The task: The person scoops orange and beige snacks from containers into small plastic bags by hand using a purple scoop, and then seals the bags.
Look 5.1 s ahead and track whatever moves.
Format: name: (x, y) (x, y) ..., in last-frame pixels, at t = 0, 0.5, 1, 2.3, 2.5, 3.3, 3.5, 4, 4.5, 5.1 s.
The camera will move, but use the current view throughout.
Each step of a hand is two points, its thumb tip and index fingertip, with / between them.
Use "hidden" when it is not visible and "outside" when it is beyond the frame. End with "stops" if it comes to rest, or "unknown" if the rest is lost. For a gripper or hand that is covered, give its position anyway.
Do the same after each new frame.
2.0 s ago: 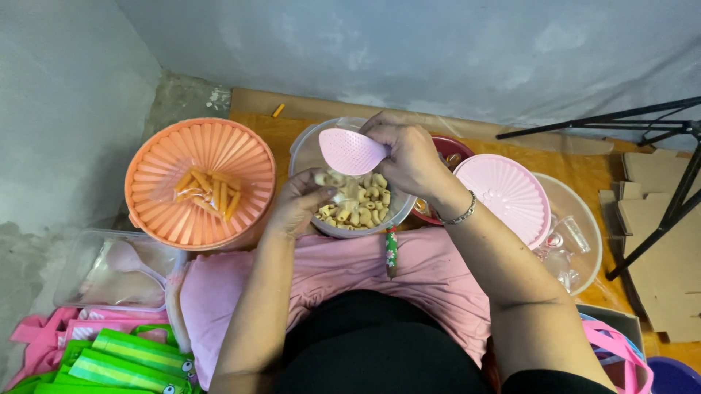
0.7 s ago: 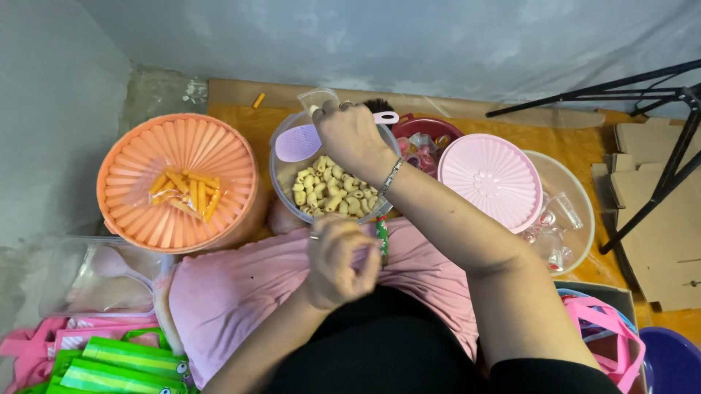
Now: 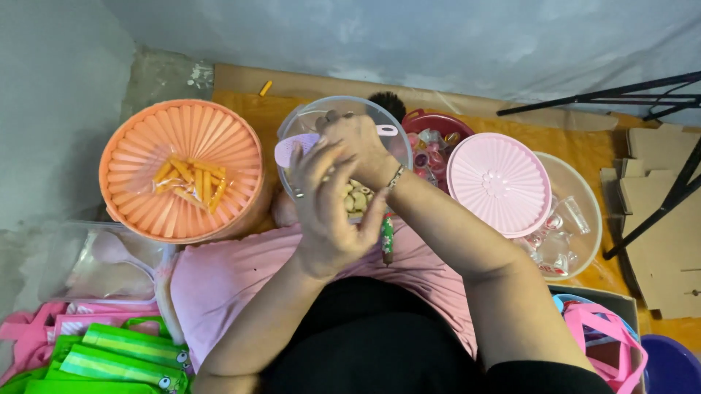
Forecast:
light purple plastic scoop: (309, 146) (321, 183) (349, 150) (333, 175) (337, 162) (367, 108) (361, 103) (355, 115) (356, 108) (340, 151)
small clear zip bag of beige snacks: (322, 129) (314, 153) (284, 197) (281, 202) (282, 199) (343, 148) (341, 150) (337, 150) stops
left hand: (383, 188)/(352, 160) (343, 184)/(296, 147) (308, 208)/(272, 180) (305, 210)/(269, 185) (305, 205)/(270, 181) (357, 160)/(323, 133) (352, 157)/(323, 136) (352, 159)/(319, 124) (351, 157)/(319, 127) (352, 161)/(315, 136)
right hand: (321, 140)/(335, 151) (331, 182)/(316, 176) (354, 140)/(357, 142) (337, 165)/(330, 164) (342, 153)/(336, 152) (389, 91)/(376, 98) (376, 97)/(367, 96) (371, 126)/(373, 113) (344, 133)/(365, 98) (334, 167)/(337, 144)

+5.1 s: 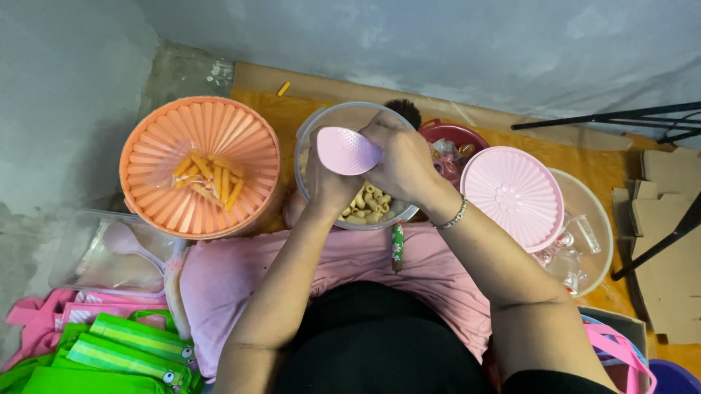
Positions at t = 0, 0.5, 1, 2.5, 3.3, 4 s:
light purple plastic scoop: (359, 152) (398, 131) (386, 157) (439, 140) (483, 175) (360, 235)
small clear zip bag of beige snacks: (357, 154) (360, 157) (358, 184) (351, 196) (341, 206) (269, 225)
round pink ribbed lid: (512, 198) (512, 198) (512, 198) (512, 198) (524, 184) (359, 157)
left hand: (370, 163)/(334, 135) (365, 192)/(364, 165) (367, 209)/(365, 164) (359, 175)/(361, 166) (344, 163)/(342, 151) (258, 192)/(258, 175)
right hand: (353, 168)/(357, 144) (374, 149)/(384, 143) (370, 173)/(373, 157) (416, 149)/(422, 150) (483, 193)/(492, 187) (377, 238)/(362, 220)

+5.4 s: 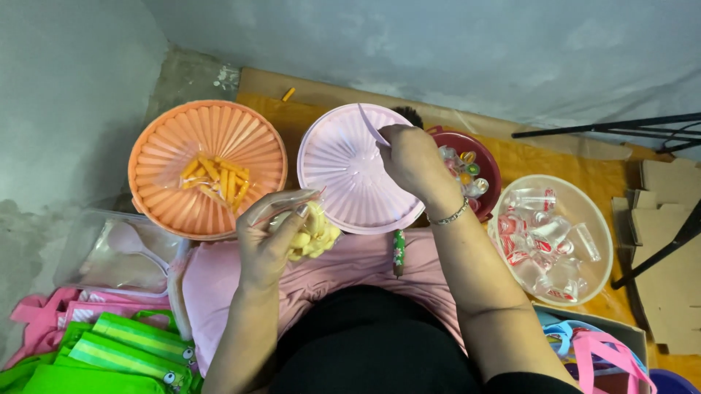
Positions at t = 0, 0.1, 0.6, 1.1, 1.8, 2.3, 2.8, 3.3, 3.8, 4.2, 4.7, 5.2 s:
light purple plastic scoop: (378, 135) (366, 168) (388, 155) (397, 151) stops
small clear zip bag of beige snacks: (310, 230) (317, 229) (340, 221) (368, 181) (365, 196) (369, 201) (373, 205) stops
left hand: (313, 206)/(308, 185) (320, 205)/(315, 185) (343, 198)/(333, 174) (372, 174)/(377, 169) (357, 183)/(362, 183) (361, 188)/(364, 191) (371, 206)/(366, 196) (358, 199)/(358, 195) (364, 205)/(364, 200) (368, 206)/(367, 205) (368, 202)/(367, 203) (356, 204)/(354, 200)
right hand: (382, 151)/(382, 142) (374, 168)/(368, 164) (387, 171)/(391, 139) (413, 157)/(389, 143) (384, 185)/(387, 182) (381, 197)/(387, 180) (378, 195)/(381, 195) (389, 199)/(391, 197) (385, 205)/(386, 194) (381, 200)/(381, 202) (379, 201)/(382, 200) (391, 197)/(391, 196)

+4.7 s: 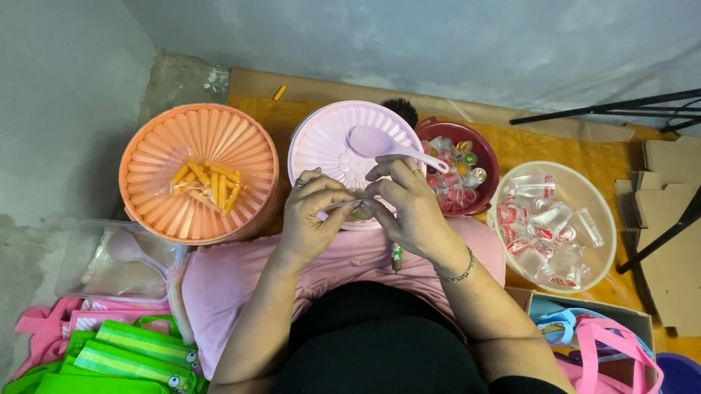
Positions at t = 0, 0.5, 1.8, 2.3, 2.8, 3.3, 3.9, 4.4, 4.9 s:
left hand: (356, 199)/(355, 200) (344, 202)/(340, 198) (344, 202)/(340, 202) (344, 205)/(339, 207) (341, 202)/(336, 203) (332, 198)/(327, 202) (336, 201)/(331, 204) (346, 206)/(337, 181) (350, 194)/(350, 193)
right hand: (366, 198)/(368, 197) (378, 192)/(378, 192) (360, 199)/(361, 199) (351, 202)/(353, 201) (353, 201)/(359, 198) (372, 190)/(374, 189) (363, 197)/(365, 196) (375, 199)/(380, 198) (377, 193)/(381, 189)

